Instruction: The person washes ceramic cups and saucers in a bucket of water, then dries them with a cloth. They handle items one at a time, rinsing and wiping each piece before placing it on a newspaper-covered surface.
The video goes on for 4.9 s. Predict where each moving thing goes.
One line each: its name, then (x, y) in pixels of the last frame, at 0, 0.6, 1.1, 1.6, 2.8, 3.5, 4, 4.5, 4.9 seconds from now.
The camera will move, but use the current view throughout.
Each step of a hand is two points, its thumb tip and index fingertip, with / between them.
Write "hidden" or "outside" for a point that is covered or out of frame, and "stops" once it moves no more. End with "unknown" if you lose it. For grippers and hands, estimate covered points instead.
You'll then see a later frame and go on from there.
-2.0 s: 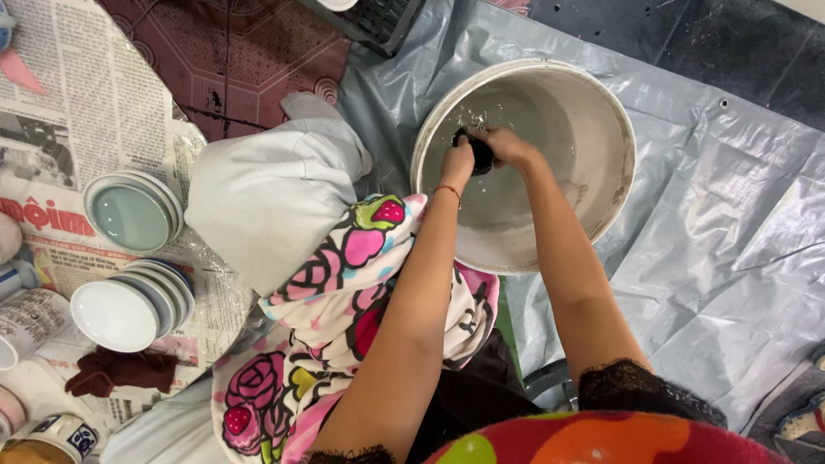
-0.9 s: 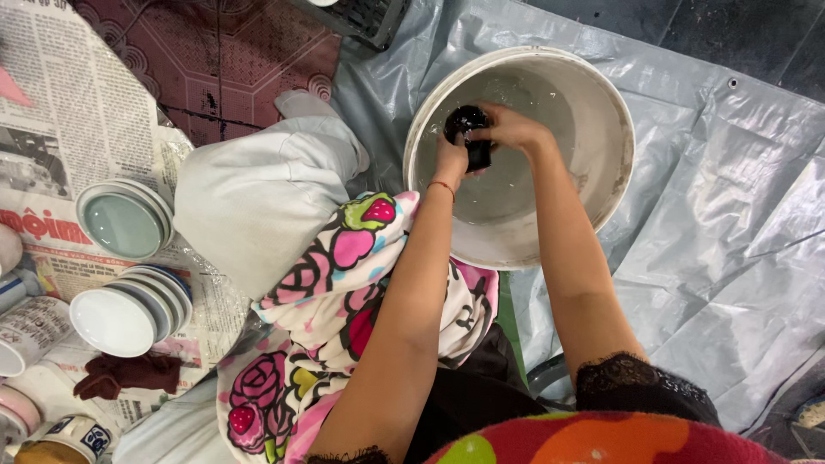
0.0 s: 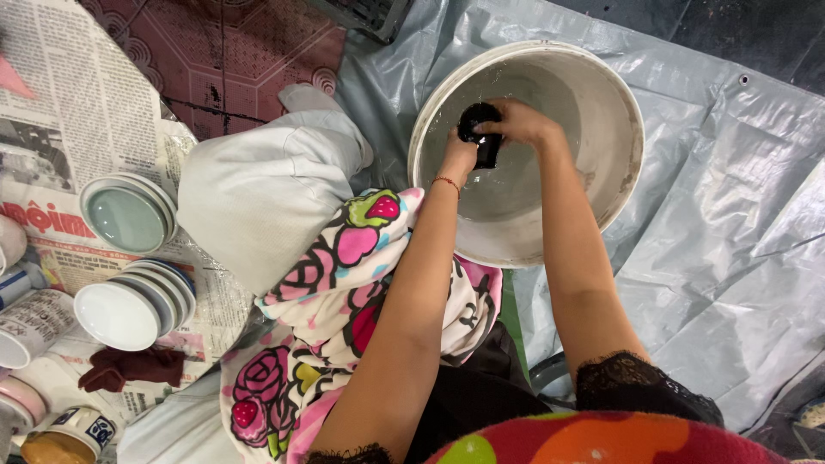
glossy black spouted ceramic dish: (481, 134) (486, 117) (546, 124) (563, 174) outside outside outside outside outside
dark maroon cloth: (133, 369) (133, 369) (133, 369) (133, 369) (120, 418) (104, 374) (142, 402) (192, 367) (136, 430)
left hand: (474, 144)/(461, 121) (464, 127)/(464, 113) (516, 99)/(532, 76) (549, 148)/(544, 120) (91, 454)/outside (52, 457)/(58, 420) outside/(29, 429) (113, 452)/(101, 416) outside
right hand: (480, 131)/(482, 110) (499, 111)/(501, 87) (559, 139)/(568, 133) (558, 184)/(561, 162) outside outside/(68, 456) outside outside outside

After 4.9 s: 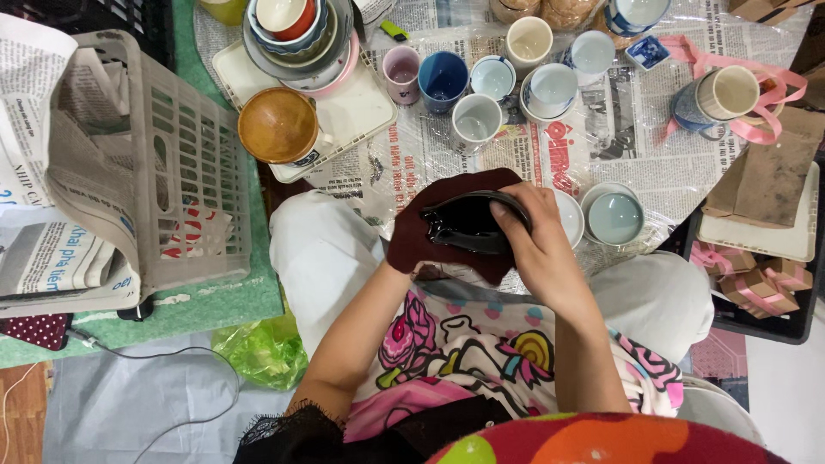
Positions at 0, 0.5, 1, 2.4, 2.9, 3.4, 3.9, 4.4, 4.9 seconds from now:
glossy black spouted ceramic dish: (473, 223) (472, 230) (472, 216) (465, 213) (467, 204) (454, 195) (449, 191) (423, 196) (415, 187)
dark maroon cloth: (451, 226) (462, 220) (470, 224) (457, 195) (460, 204) (452, 201) (452, 203) (436, 197) (430, 195)
left hand: (467, 228)/(475, 183) (473, 254)/(489, 179) (426, 228)/(486, 170) (445, 199)/(472, 171) (443, 192)/(482, 183) (454, 198)/(472, 157) (418, 188)/(466, 158) (398, 167)/(454, 145) (397, 175)/(452, 148)
right hand: (500, 211)/(497, 200) (493, 214)/(503, 197) (541, 206)/(520, 188) (484, 199)/(487, 189) (459, 238)/(460, 229) (459, 225)/(457, 212) (456, 263)/(444, 232) (445, 281)/(440, 232) (436, 271)/(426, 224)

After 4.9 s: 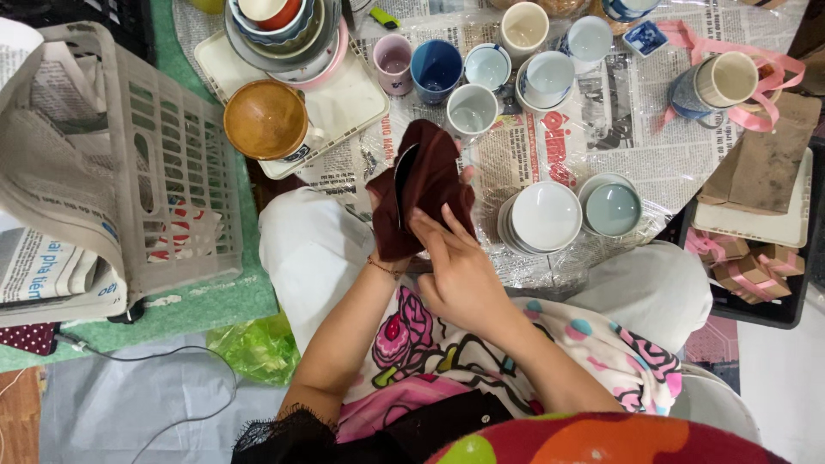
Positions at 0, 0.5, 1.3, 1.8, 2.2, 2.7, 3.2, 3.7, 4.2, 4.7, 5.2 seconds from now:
glossy black spouted ceramic dish: (407, 183) (438, 199) (431, 189) (440, 210) (470, 197) (489, 154) (460, 172) (457, 189) (441, 170) (450, 201) (443, 181)
dark maroon cloth: (423, 191) (440, 189) (440, 192) (454, 196) (477, 193) (500, 184) (483, 180) (467, 173) (479, 183) (476, 196) (467, 199)
left hand: (389, 172)/(445, 142) (407, 177)/(442, 142) (398, 185)/(453, 151) (438, 196)/(450, 167) (468, 206)/(476, 170) (433, 192)/(434, 144) (435, 175)/(442, 142) (445, 198)/(450, 140) (423, 167)/(424, 133) (454, 187)/(457, 163) (431, 168)/(438, 168)
right hand: (431, 270)/(420, 222) (445, 242)/(460, 187) (449, 245)/(442, 212) (468, 206)/(500, 153) (512, 176)/(521, 164) (507, 179)/(524, 153) (489, 196)/(504, 159) (471, 199)/(475, 157) (474, 192)/(492, 159) (477, 196)/(485, 166) (461, 194)/(478, 171)

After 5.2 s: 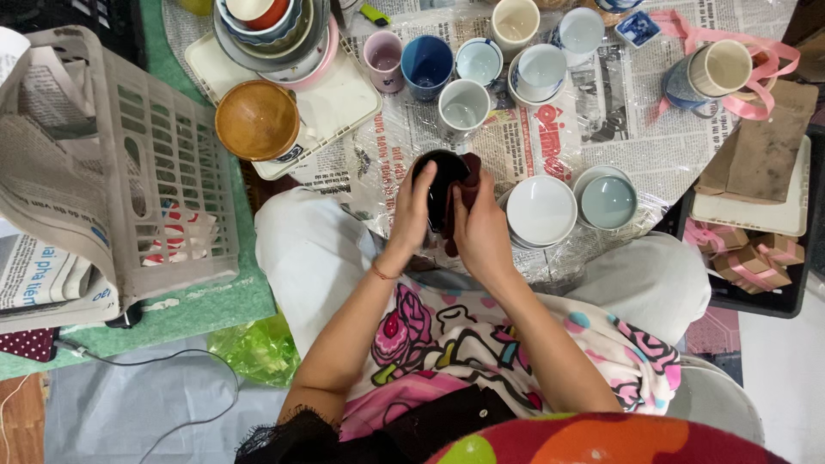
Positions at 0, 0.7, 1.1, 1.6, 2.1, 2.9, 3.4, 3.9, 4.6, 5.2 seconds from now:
glossy black spouted ceramic dish: (438, 178) (416, 177) (415, 178) (415, 179) (424, 198) (424, 200) (415, 203) (420, 205) (410, 194) (428, 196)
dark maroon cloth: (463, 196) (451, 193) (443, 191) (448, 187) (484, 199) (458, 206) (445, 206) (454, 203) (438, 200) (461, 200)
left hand: (426, 165)/(433, 165) (376, 163)/(394, 153) (399, 159)/(416, 153) (414, 161)/(407, 156) (405, 170)/(456, 132) (423, 178)/(461, 141) (417, 175)/(457, 148) (422, 185)/(459, 150) (406, 170)/(444, 136) (426, 182)/(442, 127)
right hand: (456, 191)/(474, 168) (444, 198)/(469, 171) (425, 219)/(451, 179) (438, 218)/(460, 174) (479, 222)/(489, 193) (453, 220)/(465, 204) (447, 239)/(435, 225) (437, 245)/(448, 228) (428, 235)/(424, 217) (450, 193)/(460, 184)

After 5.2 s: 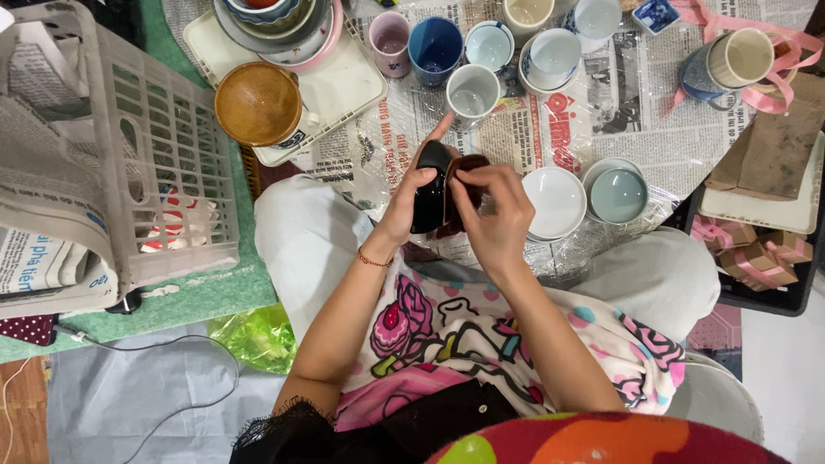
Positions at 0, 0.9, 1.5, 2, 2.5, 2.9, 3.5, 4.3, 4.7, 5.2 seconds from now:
glossy black spouted ceramic dish: (432, 187) (420, 188) (420, 191) (423, 183) (424, 153) (368, 106) (284, 89) (274, 88) stops
dark maroon cloth: (465, 191) (478, 210) (480, 199) (470, 203) stops
small square blue-and-white dish: (655, 14) (655, 14) (655, 14) (655, 14) (655, 14) (655, 14) (655, 14) (655, 14) (655, 14) (691, 53)
left hand: (430, 172)/(447, 117) (391, 157)/(461, 117) (391, 177)/(458, 114) (396, 164)/(448, 116) (375, 142)/(401, 121) (349, 135)/(355, 120) (308, 141)/(278, 119) (427, 143)/(432, 104) (599, 129)/(624, 110) (592, 104)/(600, 102)
right hand: (454, 183)/(465, 175) (507, 191)/(503, 190) (481, 185)/(488, 175) (439, 242)/(461, 177) (444, 191)/(459, 146) (393, 119)/(395, 112) (312, 79)/(321, 73) (461, 102)/(446, 83) (641, 80)/(637, 61) (636, 88)/(635, 65)

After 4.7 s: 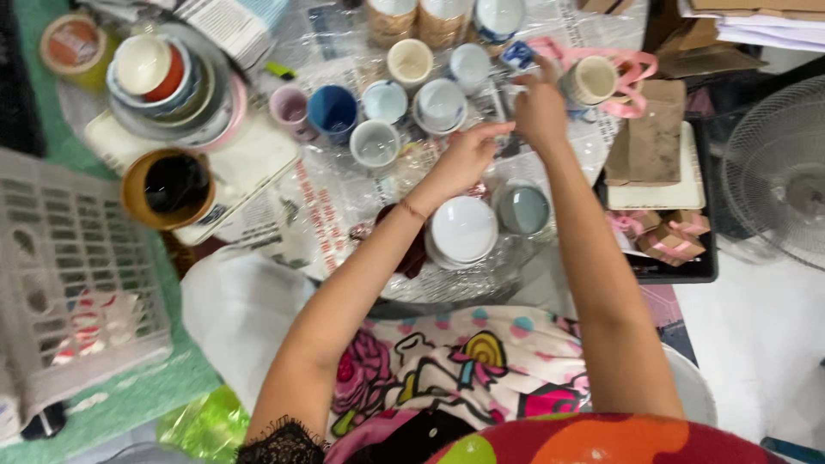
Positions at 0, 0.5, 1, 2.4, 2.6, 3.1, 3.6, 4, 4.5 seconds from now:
small square blue-and-white dish: (518, 54) (548, 67) (712, 246) (591, 342) (592, 346) (593, 335) (605, 336) (606, 333) (596, 343)
left hand: (495, 143)/(512, 123) (490, 119)/(498, 115) (629, 220)/(644, 228) (564, 348)/(560, 342) (560, 341)/(558, 339) (566, 342)/(557, 334) (561, 324)/(558, 320) (567, 331)/(561, 329) (559, 342)/(554, 336)
right hand: (524, 92)/(516, 77) (523, 99)/(517, 80) (642, 277)/(648, 269) (578, 355)/(572, 348) (580, 355)/(573, 350) (578, 341)/(570, 352) (598, 337)/(599, 340) (600, 333)/(595, 331) (590, 356)/(587, 351)

